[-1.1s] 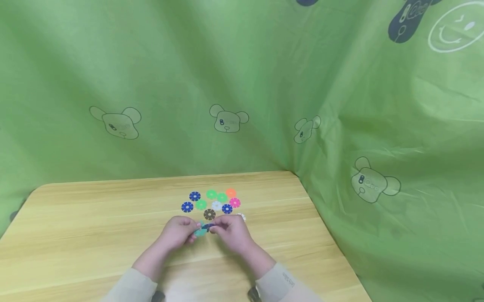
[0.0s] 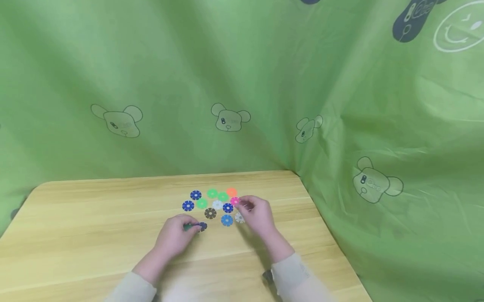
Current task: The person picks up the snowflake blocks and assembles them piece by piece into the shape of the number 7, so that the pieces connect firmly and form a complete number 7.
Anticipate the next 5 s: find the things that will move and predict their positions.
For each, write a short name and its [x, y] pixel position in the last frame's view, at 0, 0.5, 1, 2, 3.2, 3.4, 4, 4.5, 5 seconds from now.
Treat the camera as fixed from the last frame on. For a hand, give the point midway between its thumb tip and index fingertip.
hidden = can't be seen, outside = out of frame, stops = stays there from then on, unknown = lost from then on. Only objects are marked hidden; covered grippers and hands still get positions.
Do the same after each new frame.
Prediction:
white snowflake block: [240, 218] [240, 218] [240, 218] [240, 218] [240, 217] [240, 214] [234, 209] [227, 212] [218, 219]
right hand: [249, 202] [257, 202] [254, 212] [254, 217] [252, 217] [252, 216] [247, 212] [240, 210] [232, 215]

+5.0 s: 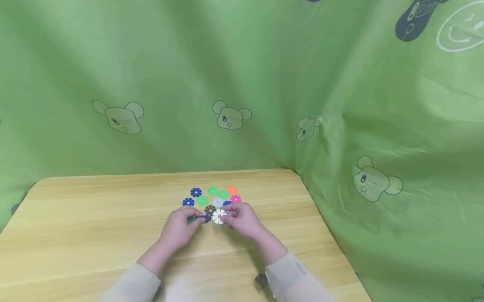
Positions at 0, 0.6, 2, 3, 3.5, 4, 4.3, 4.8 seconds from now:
dark blue snowflake block: [205, 218] [206, 219] [203, 220] [197, 218] [194, 218] stops
white snowflake block: [219, 216] [216, 220] [214, 221] [208, 221] [205, 220] stops
right hand: [232, 213] [230, 216] [226, 217] [249, 195] stops

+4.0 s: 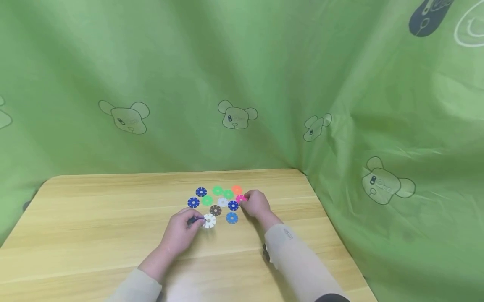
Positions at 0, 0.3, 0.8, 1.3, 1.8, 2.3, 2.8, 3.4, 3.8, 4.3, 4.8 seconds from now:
pink snowflake block: [240, 199] [241, 199] [242, 199] [244, 201] [236, 202] [231, 203] [225, 209] [222, 212] [220, 212] [219, 213] [219, 217]
right hand: [254, 199] [254, 198] [255, 199] [258, 199] [251, 201] [246, 202] [240, 208] [237, 211] [235, 211] [234, 212] [234, 217]

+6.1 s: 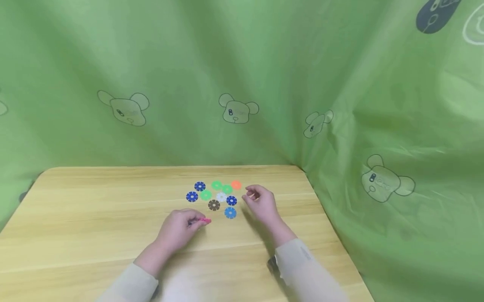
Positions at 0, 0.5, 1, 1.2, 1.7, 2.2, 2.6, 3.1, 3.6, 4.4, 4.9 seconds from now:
orange snowflake block: [236, 185] [236, 185] [236, 185] [236, 184] [236, 184] [238, 187] [241, 191] [243, 194] [236, 200] [225, 209] [223, 210]
right hand: [256, 192] [252, 183] [250, 182] [249, 183] [248, 183] [249, 187] [255, 189] [258, 191] [250, 196] [238, 204] [237, 205]

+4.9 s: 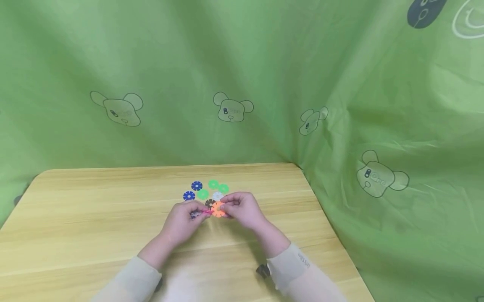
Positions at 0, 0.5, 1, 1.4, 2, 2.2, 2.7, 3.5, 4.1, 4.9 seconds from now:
teal snowflake block: hidden hidden hidden hidden [193, 241] [194, 248] [198, 258] [201, 254] stops
dark blue snowflake block: hidden hidden hidden hidden [199, 233] [199, 240] [201, 248] [202, 244] stops
white snowflake block: hidden hidden hidden hidden [206, 226] [206, 231] [204, 237] [203, 233] stops
pink snowflake block: [207, 212] [208, 212] [207, 212] [207, 212] [210, 219] [210, 222] [208, 226] [204, 221] stops
orange snowflake block: [219, 209] [218, 210] [216, 211] [214, 211] [219, 212] [217, 214] [211, 216] [205, 211] stops
left hand: [222, 212] [223, 213] [221, 212] [221, 211] [222, 210] [224, 210] [223, 210] [216, 207] stops
right hand: [233, 204] [234, 206] [232, 206] [230, 206] [234, 206] [232, 207] [235, 200] [243, 194] [240, 198] [243, 198]

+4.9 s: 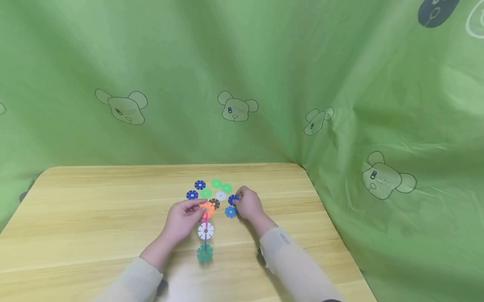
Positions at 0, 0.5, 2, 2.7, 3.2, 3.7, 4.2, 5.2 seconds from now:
orange snowflake block: [207, 210] [208, 209] [207, 207] [209, 209] [209, 208] [210, 209] [211, 209] [197, 208]
dark blue snowflake block: [234, 200] [232, 199] [220, 206] [220, 208] [221, 208] [220, 210] [220, 209] [206, 206]
right hand: [246, 198] [245, 197] [235, 207] [234, 209] [234, 209] [233, 211] [234, 210] [239, 200]

